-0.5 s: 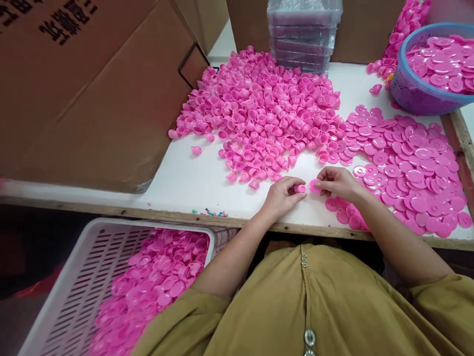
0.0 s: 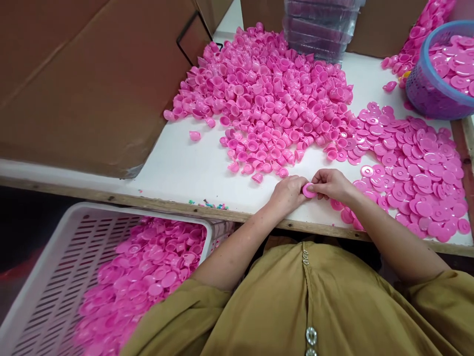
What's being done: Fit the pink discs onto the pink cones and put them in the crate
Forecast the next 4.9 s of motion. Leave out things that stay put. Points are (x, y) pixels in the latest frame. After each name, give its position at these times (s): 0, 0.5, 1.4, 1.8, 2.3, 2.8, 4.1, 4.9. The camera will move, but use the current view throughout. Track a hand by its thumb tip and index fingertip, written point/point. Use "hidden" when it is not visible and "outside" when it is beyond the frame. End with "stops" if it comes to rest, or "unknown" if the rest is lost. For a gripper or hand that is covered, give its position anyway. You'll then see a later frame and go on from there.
pink cone: hidden hidden hidden hidden (304, 189) (304, 192) (300, 191) (231, 213)
pink disc: hidden hidden (342, 169) (342, 169) (340, 174) (314, 190) (302, 187) (236, 213)
right hand: (304, 190)/(314, 186) (304, 188)/(313, 183) (343, 160)/(342, 149) (346, 178)/(343, 166) (344, 178)/(337, 178) (307, 189)/(314, 188) (299, 192)/(308, 186) (323, 181)/(326, 175)

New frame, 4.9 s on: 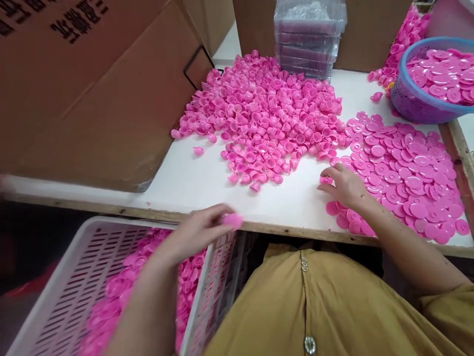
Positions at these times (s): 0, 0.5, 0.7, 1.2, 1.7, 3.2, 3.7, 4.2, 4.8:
pink cone: hidden (278, 179) (288, 188) (292, 195) (294, 193) hidden hidden hidden hidden
pink disc: (327, 181) (326, 177) (325, 179) (297, 195) (296, 190) hidden hidden hidden hidden
pink cone: hidden hidden hidden hidden (254, 185) (269, 191) (299, 196) stops
pink disc: hidden hidden hidden hidden hidden (330, 177) (305, 196) stops
left hand: (238, 227)/(238, 222) (273, 183)/(277, 176) (288, 188)/(288, 186) (301, 199)/(299, 197) (299, 195)/(295, 194) (273, 193)/(274, 189) (302, 201)/(300, 196) stops
right hand: (318, 187)/(320, 181) (327, 177)/(324, 178) (321, 177)/(325, 181) (292, 192)/(302, 191) (295, 194)/(302, 191) (327, 177)/(331, 176) (302, 197)/(307, 193) (298, 197)/(304, 192) (299, 192)/(307, 192)

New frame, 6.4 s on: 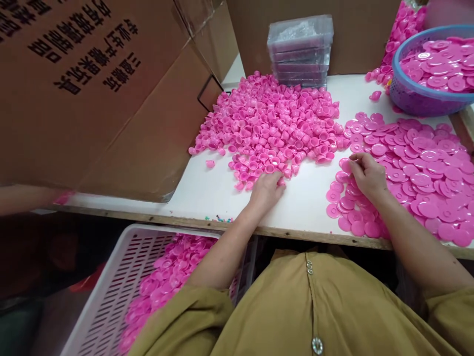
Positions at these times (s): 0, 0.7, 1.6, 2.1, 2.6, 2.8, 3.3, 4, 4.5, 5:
pink cone: (281, 181) (298, 198) (295, 200) (295, 197) (246, 215) hidden hidden hidden hidden hidden
pink disc: (346, 165) (304, 198) (300, 199) (298, 195) (250, 214) hidden hidden hidden hidden hidden
pink cone: hidden hidden hidden hidden hidden hidden (276, 186) (291, 196) (292, 196) (213, 234)
pink disc: hidden hidden hidden hidden hidden (345, 166) (314, 186) (296, 195) (294, 195) (216, 232)
left hand: (282, 186)/(285, 181) (299, 202)/(302, 197) (300, 200)/(299, 199) (298, 202)/(295, 197) (251, 219)/(252, 218) (203, 248)/(203, 241) (277, 188)/(278, 188) (299, 196)/(299, 196) (298, 202)/(293, 198) (223, 235)/(221, 230)
right hand: (351, 162)/(350, 160) (298, 197)/(304, 195) (295, 198)/(302, 194) (294, 197)/(303, 192) (340, 161)/(345, 157) (342, 166)/(348, 161) (308, 185)/(313, 184) (293, 195)/(299, 190) (294, 197)/(300, 193) (336, 177)/(339, 175)

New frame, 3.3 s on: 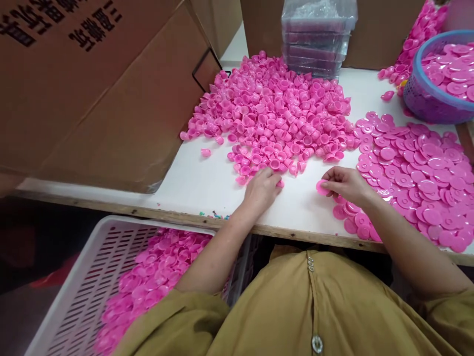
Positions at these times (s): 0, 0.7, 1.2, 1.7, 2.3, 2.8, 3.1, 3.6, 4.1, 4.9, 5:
pink cone: (280, 183) (297, 195) (297, 195) (211, 233) hidden hidden hidden hidden hidden hidden hidden
pink disc: (323, 187) (301, 195) (300, 193) (215, 231) hidden hidden hidden hidden hidden hidden hidden
pink cone: hidden (277, 184) (277, 184) (277, 184) (285, 188) (295, 194) (295, 198) (296, 196) hidden hidden hidden
pink disc: hidden hidden hidden hidden (353, 183) (298, 194) (297, 198) (297, 193) hidden hidden hidden
left hand: (282, 186)/(282, 185) (305, 196)/(305, 195) (304, 201)/(299, 197) (223, 235)/(219, 229) (286, 191)/(290, 187) (302, 198)/(297, 196) (301, 201)/(297, 196) (300, 201)/(297, 196) (181, 259)/(178, 247) (294, 198)/(297, 194) (297, 198)/(299, 195)
right hand: (318, 185)/(322, 184) (298, 194)/(305, 189) (299, 196)/(306, 192) (344, 178)/(346, 176) (352, 183)/(353, 181) (296, 194)/(304, 192) (295, 197)/(302, 192) (291, 196)/(302, 191) (341, 184)/(341, 176) (319, 188)/(317, 187) (312, 195)/(309, 192)

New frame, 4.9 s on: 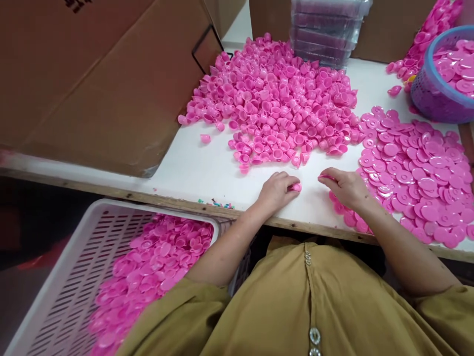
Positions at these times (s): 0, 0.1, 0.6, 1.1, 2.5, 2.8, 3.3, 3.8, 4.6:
pink disc: (325, 178) (318, 183) (298, 188) (296, 184) hidden hidden hidden hidden hidden
pink cone: hidden hidden hidden hidden (278, 197) (286, 194) (300, 188) (296, 188) (276, 192)
pink disc: hidden hidden hidden hidden (315, 187) (319, 188) (306, 186) (300, 187) (280, 191)
left hand: (295, 190)/(297, 185) (297, 190)/(299, 186) (301, 191)/(296, 189) (297, 192)/(294, 186) (273, 199)/(275, 196) (287, 190)/(293, 190) (300, 192)/(300, 190) (300, 195)/(298, 190) (279, 197)/(279, 193)
right hand: (321, 180)/(319, 179) (314, 187)/(310, 183) (291, 185)/(299, 184) (294, 186)/(301, 181) (313, 186)/(315, 183) (315, 186)/(319, 184) (300, 184)/(309, 183) (296, 187)/(304, 183) (340, 163)/(341, 159)

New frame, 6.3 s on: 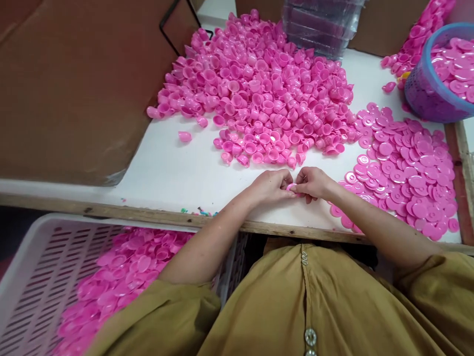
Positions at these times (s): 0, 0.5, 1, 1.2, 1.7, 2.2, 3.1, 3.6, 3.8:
pink cone: (290, 189) (257, 203) hidden hidden hidden hidden hidden hidden hidden
pink disc: (292, 186) (260, 202) hidden hidden hidden hidden hidden hidden hidden
pink cone: hidden hidden hidden (295, 163) (294, 192) (292, 193) (256, 206) hidden hidden
pink disc: hidden hidden (353, 173) (349, 176) (298, 191) (296, 193) (261, 206) hidden hidden
left hand: (294, 197)/(290, 188) (262, 211)/(263, 205) (270, 173)/(271, 164) (296, 166)/(294, 165) (301, 194)/(296, 194) (296, 202)/(297, 197) (261, 212)/(262, 208) (298, 169)/(294, 167) (315, 171)/(314, 167)
right hand: (288, 190)/(298, 185) (334, 169)/(341, 174) (350, 173)/(358, 171) (347, 173)/(349, 173) (294, 189)/(303, 188) (294, 192)/(300, 187) (339, 173)/(341, 173) (354, 174)/(353, 172) (353, 176)/(355, 178)

